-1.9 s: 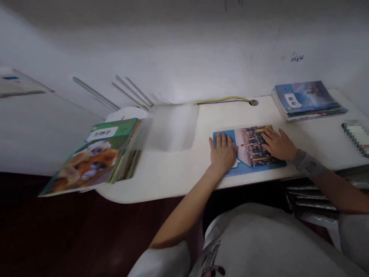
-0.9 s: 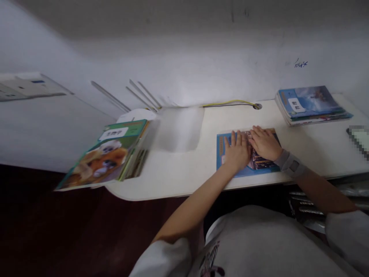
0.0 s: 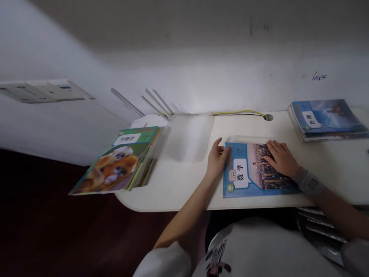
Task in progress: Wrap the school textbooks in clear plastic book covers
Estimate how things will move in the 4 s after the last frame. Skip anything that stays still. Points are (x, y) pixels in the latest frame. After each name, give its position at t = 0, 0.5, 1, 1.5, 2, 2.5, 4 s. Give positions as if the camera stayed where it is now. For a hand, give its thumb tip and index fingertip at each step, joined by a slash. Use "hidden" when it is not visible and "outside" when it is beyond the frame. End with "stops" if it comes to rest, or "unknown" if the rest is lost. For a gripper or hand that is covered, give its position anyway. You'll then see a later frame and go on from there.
left hand: (228, 147)/(221, 138) (234, 147)/(234, 144) (234, 147)/(231, 149) (243, 145)/(241, 148) (248, 144)/(248, 146) (244, 143)/(241, 144) (229, 165)/(230, 166)
right hand: (265, 157)/(266, 144) (270, 148)/(268, 139) (277, 143)/(282, 148) (269, 142)/(279, 146) (256, 142)/(261, 145) (280, 139)/(287, 144) (259, 164)/(256, 148)

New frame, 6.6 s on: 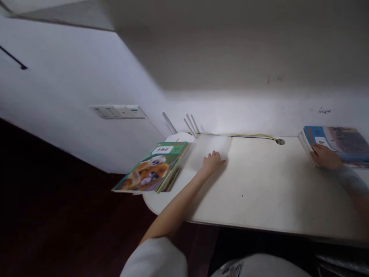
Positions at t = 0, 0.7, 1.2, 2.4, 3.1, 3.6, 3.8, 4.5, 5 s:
green biology textbook with monkeys: (153, 166) (153, 166) (153, 166) (160, 132) (246, 183) (242, 183) (243, 183) (243, 182) (246, 181)
clear plastic book cover: (210, 152) (254, 152) (258, 184) (250, 181) (268, 186) stops
left hand: (224, 160)/(220, 156) (248, 150)/(259, 153) (197, 185)/(193, 174) (133, 176)/(133, 167) (226, 188)/(225, 181) (222, 192)/(219, 186) (227, 195)/(222, 186) (223, 196)/(218, 191) (227, 203)/(226, 191)
right hand: (310, 148)/(312, 147) (258, 188)/(274, 165) (277, 222)/(270, 214) (218, 233)/(219, 206) (285, 219)/(283, 204) (283, 217)/(282, 204) (270, 221)/(271, 202) (269, 217)/(268, 202) (268, 217)/(268, 202)

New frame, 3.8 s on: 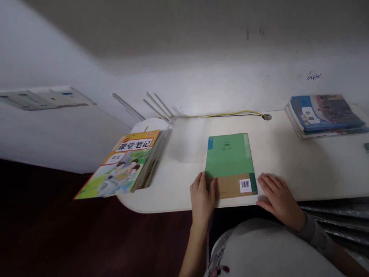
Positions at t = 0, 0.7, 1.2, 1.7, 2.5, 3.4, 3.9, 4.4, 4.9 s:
green biology textbook with monkeys: (230, 165) (229, 165) (232, 165) (243, 164) (244, 163) (246, 163) stops
left hand: (213, 181)/(207, 172) (208, 183)/(203, 178) (212, 190)/(211, 178) (272, 184)/(279, 172) (275, 181)/(282, 172) (284, 191)/(287, 181) (275, 143)/(269, 132) (278, 151)/(273, 139) (276, 182)/(277, 161)
right hand: (258, 197)/(259, 180) (257, 193)/(256, 180) (256, 194)/(256, 180) (291, 179)/(290, 165) (293, 174)/(288, 162) (288, 175)/(285, 167) (286, 157)/(280, 154) (280, 156)/(282, 148) (283, 163)/(281, 152)

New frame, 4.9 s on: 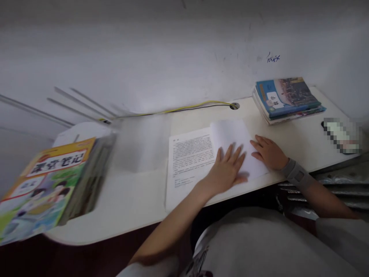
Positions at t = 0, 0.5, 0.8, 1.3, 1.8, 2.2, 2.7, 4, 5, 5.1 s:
green biology textbook with monkeys: (214, 162) (215, 160) (217, 160) (223, 159) (225, 159) (228, 158) (223, 158) (222, 158) (249, 151) (251, 147)
clear plastic book cover: (223, 160) (222, 159) (223, 160) (222, 161) (220, 160) (221, 159) (217, 158) (199, 161) stops
left hand: (245, 175)/(246, 153) (230, 185)/(240, 170) (234, 183)/(242, 171) (243, 185)/(246, 167) (188, 172)/(180, 158) (187, 173)/(178, 160) (183, 173)/(175, 161) (189, 160)/(195, 161) (218, 157)/(235, 152) (234, 162)/(237, 153)
right hand: (253, 154)/(251, 142) (253, 161)/(254, 146) (253, 162)/(253, 147) (254, 161)/(254, 147) (248, 168)/(243, 154) (250, 167)/(247, 152) (246, 189)/(249, 171) (224, 187)/(221, 167) (268, 152)/(264, 145) (267, 151)/(263, 145)

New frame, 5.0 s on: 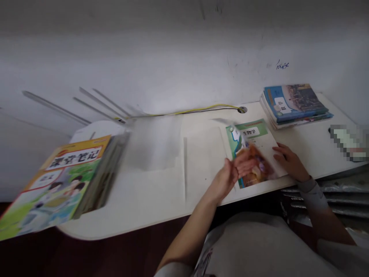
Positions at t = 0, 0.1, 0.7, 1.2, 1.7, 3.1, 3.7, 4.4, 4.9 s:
green biology textbook with monkeys: (257, 153) (258, 150) (260, 153) (254, 154) (247, 156) (244, 160) stops
clear plastic book cover: (213, 160) (213, 160) (208, 163) (208, 166) (200, 168) (192, 172) stops
left hand: (229, 157)/(244, 154) (244, 163)/(246, 155) (239, 168)/(233, 155) (239, 172)/(232, 158) (214, 179)/(199, 161) (211, 181)/(203, 164) (208, 182)/(205, 164) (207, 183)/(209, 165) (209, 184)/(214, 172)
right hand: (275, 155)/(271, 148) (275, 155)/(270, 148) (277, 156)/(273, 150) (280, 155)/(270, 133) (222, 178)/(215, 159) (220, 141)/(220, 132) (217, 142)/(217, 135) (208, 150)/(204, 140) (210, 145)/(205, 139)

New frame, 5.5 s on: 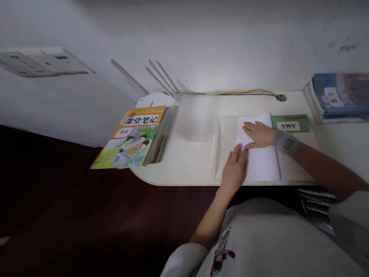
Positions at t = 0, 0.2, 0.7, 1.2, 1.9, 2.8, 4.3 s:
left hand: (245, 161)/(246, 149) (244, 162)/(246, 148) (240, 164)/(246, 153) (238, 165)/(244, 149) (239, 164)/(244, 150) (266, 178)/(262, 158) (255, 180)/(259, 167)
right hand: (244, 148)/(241, 129) (245, 143)/(240, 129) (250, 138)/(244, 133) (243, 129)/(239, 119) (238, 133)/(237, 119) (264, 131)/(266, 114) (257, 146)/(256, 125)

